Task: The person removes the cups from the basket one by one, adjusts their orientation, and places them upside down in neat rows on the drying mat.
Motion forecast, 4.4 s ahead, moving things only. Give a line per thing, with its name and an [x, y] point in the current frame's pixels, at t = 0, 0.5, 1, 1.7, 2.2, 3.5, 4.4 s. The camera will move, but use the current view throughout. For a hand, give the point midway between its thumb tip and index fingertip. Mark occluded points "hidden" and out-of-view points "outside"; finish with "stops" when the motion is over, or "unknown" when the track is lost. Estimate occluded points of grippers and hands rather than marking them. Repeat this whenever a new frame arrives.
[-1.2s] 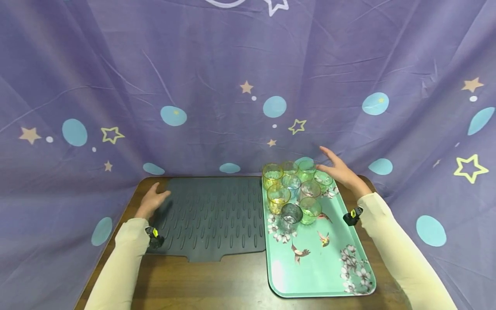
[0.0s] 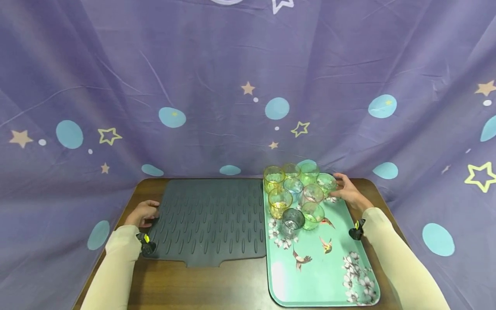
green glass cup: [326, 184] [326, 184] [327, 185] [328, 188] [332, 189] [279, 152] [246, 171]
right hand: [326, 184] [320, 186] [322, 187] [325, 190] [330, 189] [276, 151] [240, 171]

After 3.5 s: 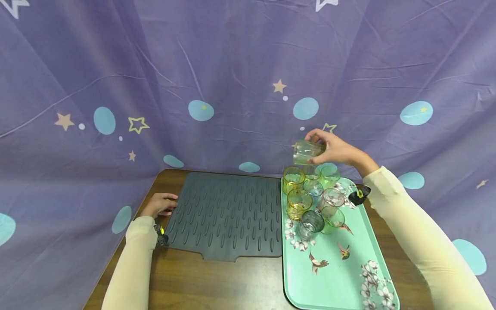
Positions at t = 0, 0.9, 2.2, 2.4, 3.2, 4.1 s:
green glass cup: [307, 152] [268, 169] [266, 184] stops
right hand: [301, 152] [261, 169] [260, 181] [261, 183] [259, 184] [287, 167]

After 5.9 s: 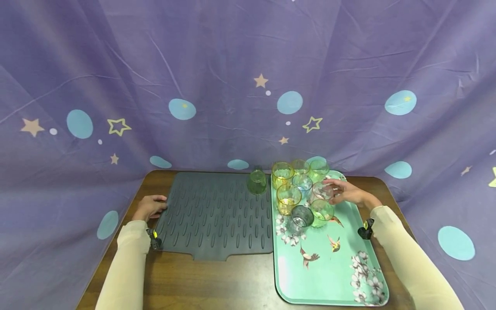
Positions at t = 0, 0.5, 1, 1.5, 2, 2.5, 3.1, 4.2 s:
pink glass cup: [322, 192] [324, 191] [331, 188] [331, 187] [333, 181] [312, 165] [276, 158] [239, 166]
right hand: [321, 192] [318, 191] [327, 190] [326, 188] [327, 177] [307, 162] [271, 155] [234, 168]

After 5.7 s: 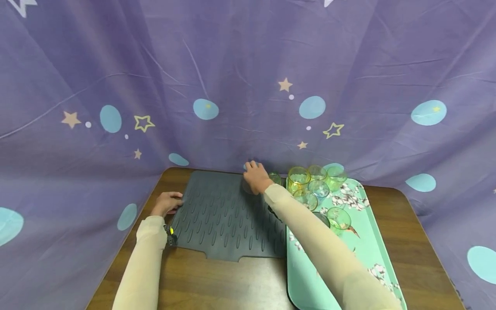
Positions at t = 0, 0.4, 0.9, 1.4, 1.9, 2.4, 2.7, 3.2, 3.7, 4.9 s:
green glass cup: [338, 220] [338, 220] [338, 220] [338, 220] [338, 220] [338, 220] [338, 220] [338, 220] [342, 222] [347, 203]
right hand: [246, 183] [240, 181] [241, 180] [253, 174] [291, 175] [326, 195] [335, 206] [335, 217] [330, 220] [336, 198]

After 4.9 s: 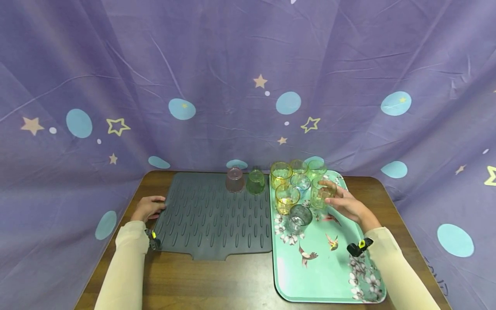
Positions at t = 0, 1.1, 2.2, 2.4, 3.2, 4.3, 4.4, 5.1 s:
green glass cup: [323, 195] [287, 173] [222, 163] [216, 164] [211, 175] [214, 182] stops
right hand: [316, 191] [285, 168] [214, 164] [209, 166] [205, 176] [205, 183] [204, 183] [203, 179]

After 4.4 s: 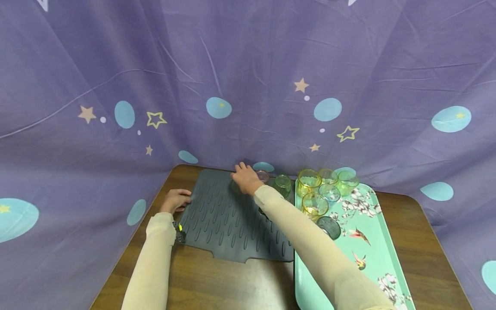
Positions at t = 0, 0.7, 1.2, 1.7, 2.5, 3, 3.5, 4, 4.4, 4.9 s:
dark gray glass cup: [329, 227] [329, 227] [329, 227] [329, 227] [329, 227] [329, 227] [336, 231] [336, 229] [337, 229] [341, 230]
right hand: [231, 182] [230, 178] [238, 174] [275, 166] [326, 206] [325, 225] [323, 228] [321, 226] [322, 227] [326, 227]

